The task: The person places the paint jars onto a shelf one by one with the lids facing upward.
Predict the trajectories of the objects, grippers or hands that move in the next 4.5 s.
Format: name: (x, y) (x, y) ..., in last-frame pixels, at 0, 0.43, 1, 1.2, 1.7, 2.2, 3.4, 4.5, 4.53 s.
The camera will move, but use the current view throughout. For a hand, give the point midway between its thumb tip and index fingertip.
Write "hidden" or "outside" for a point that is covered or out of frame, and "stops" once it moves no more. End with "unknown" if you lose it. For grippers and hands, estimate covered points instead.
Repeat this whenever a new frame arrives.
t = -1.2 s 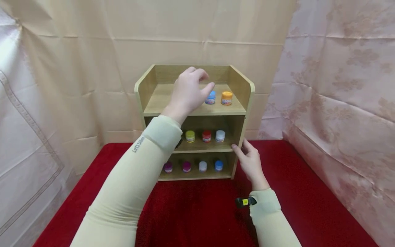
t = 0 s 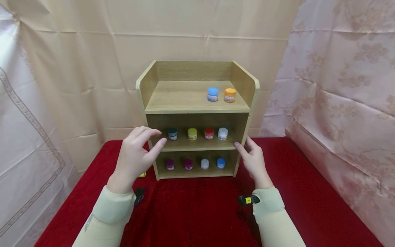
dark blue paint jar: (139, 199) (139, 199) (139, 199) (139, 199) (139, 199) (136, 199) (140, 177) (142, 182) (142, 182)
left hand: (164, 138) (151, 147) (146, 162) (146, 171) (147, 188) (144, 193) (144, 174) (146, 179) (146, 179)

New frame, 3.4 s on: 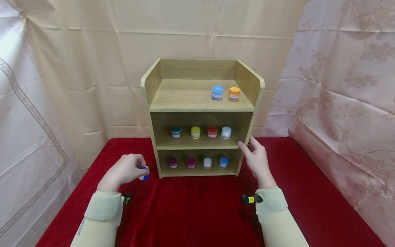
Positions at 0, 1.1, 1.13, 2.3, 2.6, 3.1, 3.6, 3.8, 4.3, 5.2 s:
left hand: (147, 171) (149, 177) (149, 177) (148, 179) (148, 178) (147, 178) (148, 174) (148, 177) (146, 180) (149, 173)

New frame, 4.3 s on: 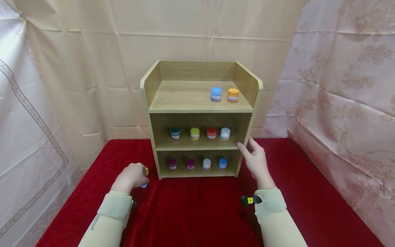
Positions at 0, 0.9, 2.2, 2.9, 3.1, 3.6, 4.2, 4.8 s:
dark blue paint jar: (144, 183) (146, 175) (180, 147) (187, 108) (188, 99) (192, 88) (199, 93) (201, 96)
left hand: (146, 181) (149, 174) (183, 148) (188, 107) (190, 97) (194, 87) (200, 90) (203, 92)

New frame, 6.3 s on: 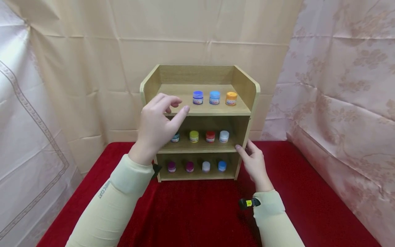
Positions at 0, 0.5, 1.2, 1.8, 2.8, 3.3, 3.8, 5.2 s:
left hand: (186, 106) (162, 125) (142, 136) (141, 155) (142, 175) (142, 169) (140, 174) (145, 179)

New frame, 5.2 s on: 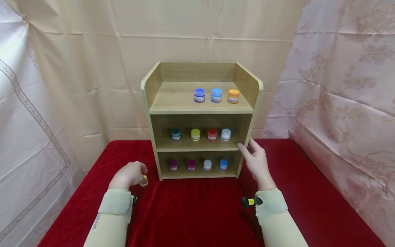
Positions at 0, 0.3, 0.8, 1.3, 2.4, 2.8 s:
yellow paint jar: (143, 180) (144, 181) (147, 175) (162, 158) (173, 92) (175, 96)
left hand: (147, 178) (146, 179) (150, 174) (163, 157) (176, 87) (171, 91)

